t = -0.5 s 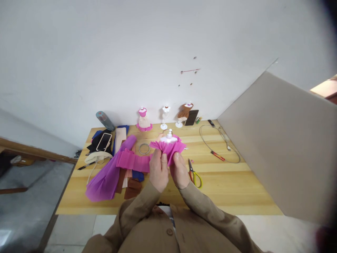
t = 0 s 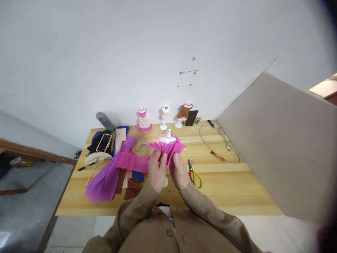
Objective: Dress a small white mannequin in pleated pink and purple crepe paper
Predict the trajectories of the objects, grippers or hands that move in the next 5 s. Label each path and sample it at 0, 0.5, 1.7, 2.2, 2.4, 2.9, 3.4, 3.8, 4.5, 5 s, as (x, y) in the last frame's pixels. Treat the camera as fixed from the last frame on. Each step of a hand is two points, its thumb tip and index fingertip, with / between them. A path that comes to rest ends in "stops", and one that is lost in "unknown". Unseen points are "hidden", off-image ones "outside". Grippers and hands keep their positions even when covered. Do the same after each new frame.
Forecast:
pleated pink crepe paper: (167, 149) (167, 150) (167, 151) (166, 152) (164, 152) (164, 157) stops
small white mannequin on a stand: (168, 138) (167, 140) (168, 143) (167, 144) (162, 141) (164, 145) stops
left hand: (165, 153)/(165, 159) (164, 153)/(163, 162) (162, 155)/(165, 157) (163, 156)/(165, 157) (161, 155)/(164, 156) (162, 159)/(165, 159) (162, 159)/(164, 164) (161, 158)/(164, 161) (160, 158)/(165, 161) (162, 162)/(163, 165)

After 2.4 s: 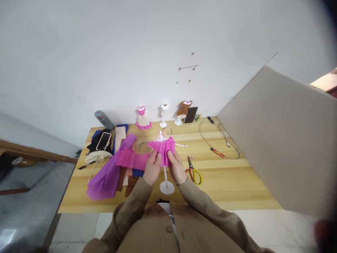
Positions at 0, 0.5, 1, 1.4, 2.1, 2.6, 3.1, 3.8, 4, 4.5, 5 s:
small white mannequin on a stand: (161, 138) (163, 143) (161, 144) (160, 143) (161, 143) (161, 142) (162, 142) (162, 143) stops
left hand: (160, 153)/(163, 154) (162, 157)/(164, 156) (161, 156)/(164, 161) (161, 156)/(164, 159) (160, 156)/(164, 158) (162, 159)/(163, 162) (163, 159)/(162, 163) (162, 159)/(161, 164) (163, 159)/(163, 164) (161, 158)/(164, 162) (160, 156)/(163, 163)

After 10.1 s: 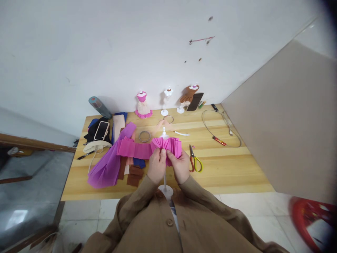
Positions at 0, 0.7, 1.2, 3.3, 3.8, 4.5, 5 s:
left hand: (163, 149)/(166, 155) (161, 149)/(164, 156) (156, 147)/(160, 154) unknown
right hand: (167, 150)/(168, 151) (166, 152)/(166, 151) (163, 153)/(164, 150) (164, 151)/(165, 151) (162, 154)/(165, 157) (165, 150)/(167, 153) (164, 152)/(166, 154)

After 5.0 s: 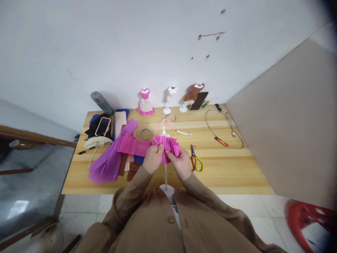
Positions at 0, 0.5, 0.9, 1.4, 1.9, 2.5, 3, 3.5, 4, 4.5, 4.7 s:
right hand: (167, 150)/(169, 152) (165, 150)/(166, 152) (165, 150)/(166, 152) (165, 151)/(166, 152) (164, 151)/(165, 154) (164, 151)/(163, 150) (171, 147)/(169, 148) (170, 146)/(169, 146) (165, 149)/(164, 149) (165, 150)/(163, 148) (164, 150)/(161, 149)

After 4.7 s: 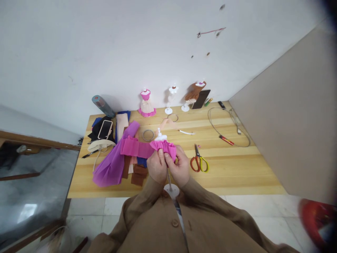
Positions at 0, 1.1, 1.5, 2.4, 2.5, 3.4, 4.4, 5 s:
right hand: (167, 152)/(164, 151) (166, 153)/(164, 153) (167, 153)/(165, 152) (166, 153)/(166, 152) (166, 154)/(166, 152) (173, 150)/(170, 155) (168, 150)/(167, 149) (168, 150)/(169, 149)

